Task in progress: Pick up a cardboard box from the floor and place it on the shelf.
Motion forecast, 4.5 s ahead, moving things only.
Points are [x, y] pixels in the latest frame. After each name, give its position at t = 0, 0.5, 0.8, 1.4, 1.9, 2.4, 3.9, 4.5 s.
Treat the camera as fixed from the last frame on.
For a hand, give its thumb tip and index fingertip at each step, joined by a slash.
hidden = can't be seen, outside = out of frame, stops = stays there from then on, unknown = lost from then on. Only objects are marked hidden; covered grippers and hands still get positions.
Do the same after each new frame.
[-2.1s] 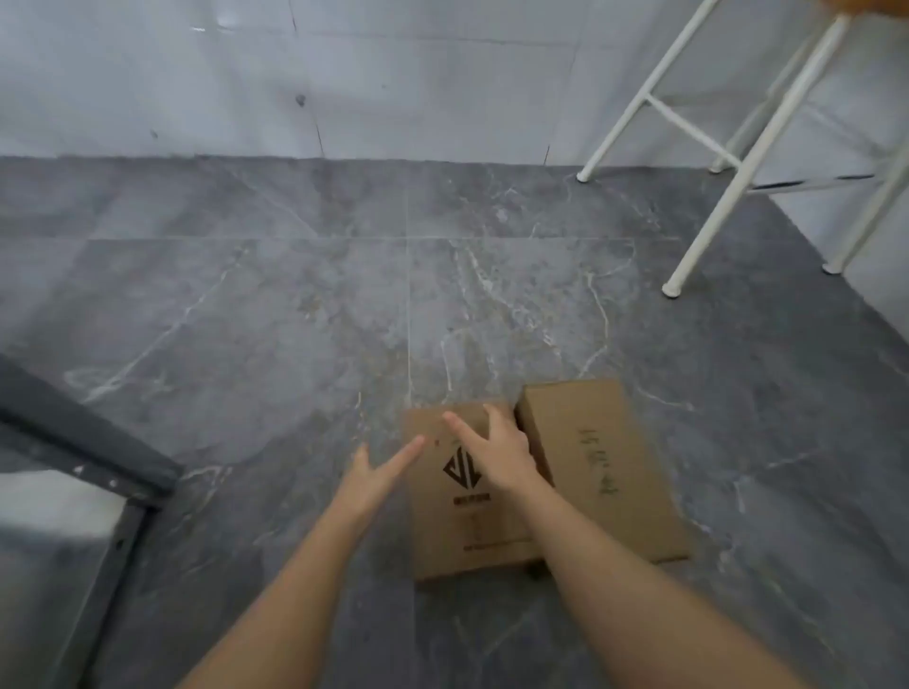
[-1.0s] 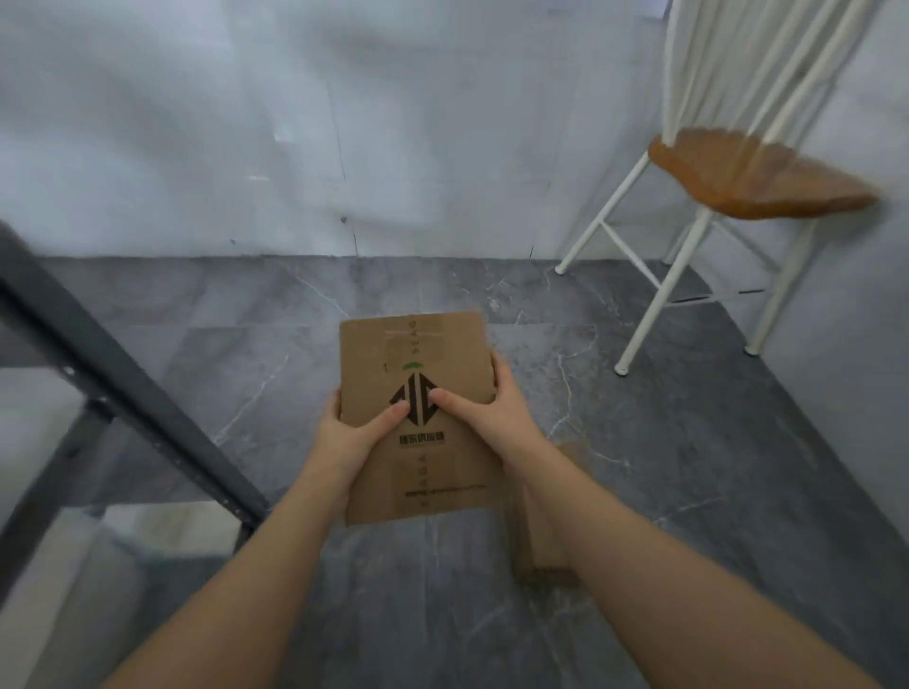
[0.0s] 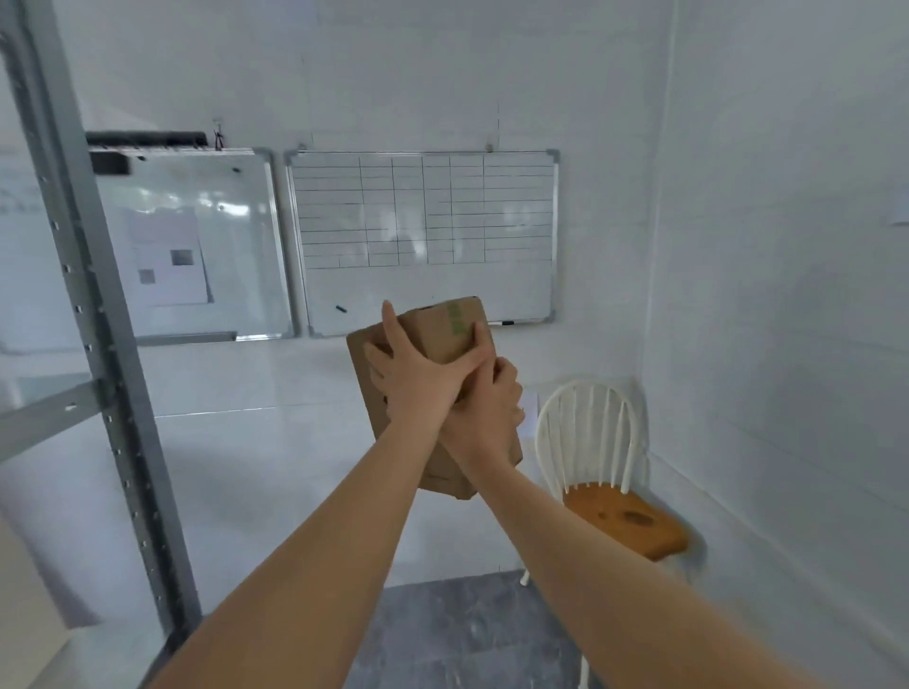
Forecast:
cardboard box with black logo and green print: [430, 391] [441, 347] [463, 356] [472, 349] [472, 410] [398, 394] hidden hidden
left hand: [489, 334]/[385, 298] [427, 316]/[383, 275] [436, 316]/[383, 269] [456, 346]/[388, 280] [405, 373]/[399, 362] [312, 355]/[305, 342] unknown
right hand: [418, 384]/[483, 323] [508, 296]/[504, 292] [491, 317]/[491, 330] [501, 336]/[529, 304] [509, 385]/[506, 364] [444, 366]/[436, 343] unknown

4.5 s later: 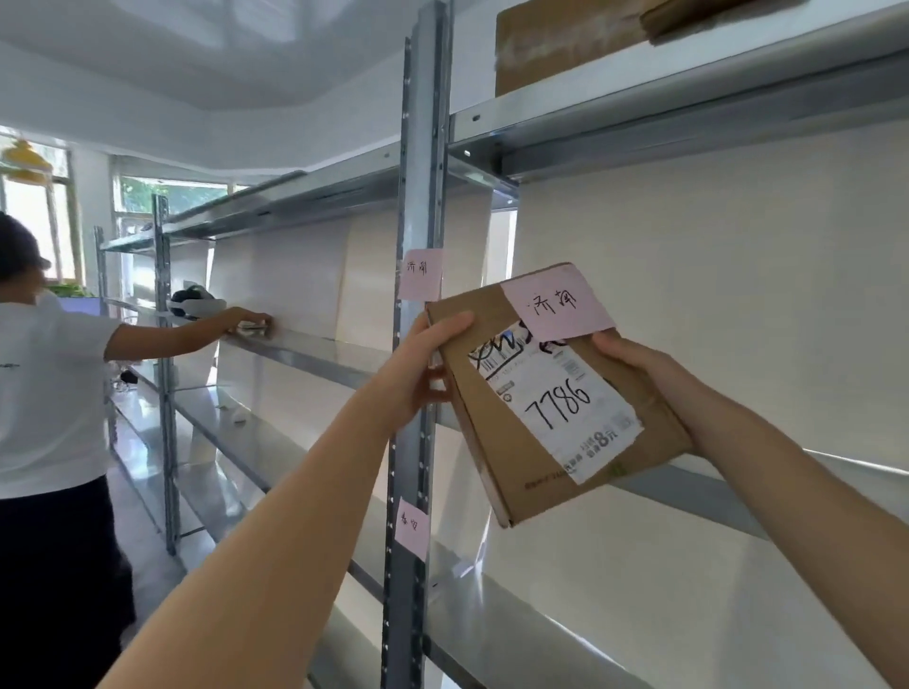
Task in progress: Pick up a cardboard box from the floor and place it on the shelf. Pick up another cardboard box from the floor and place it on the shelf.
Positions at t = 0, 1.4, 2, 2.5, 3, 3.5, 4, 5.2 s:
cardboard box with black logo and green print: [551, 392] [503, 362] [496, 366] hidden hidden hidden hidden hidden
left hand: [474, 320]/[467, 311] [515, 338]/[500, 349] [695, 323]/[686, 255] unknown
right hand: [590, 336]/[565, 350] [568, 348]/[586, 368] [729, 333]/[806, 275] unknown

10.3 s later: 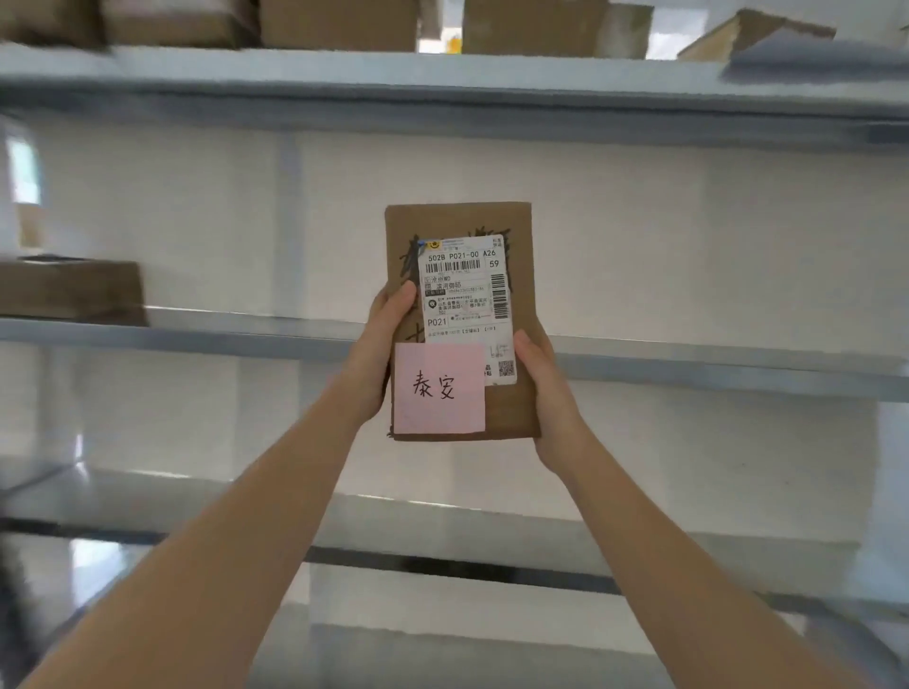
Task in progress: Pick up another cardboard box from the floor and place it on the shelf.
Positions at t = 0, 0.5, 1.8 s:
narrow cardboard box with handwriting: [463, 321] outside [96, 475]
left hand: [415, 289]/[420, 291] outside [65, 455]/[45, 500]
right hand: [507, 333]/[512, 312] outside [115, 434]/[115, 440]

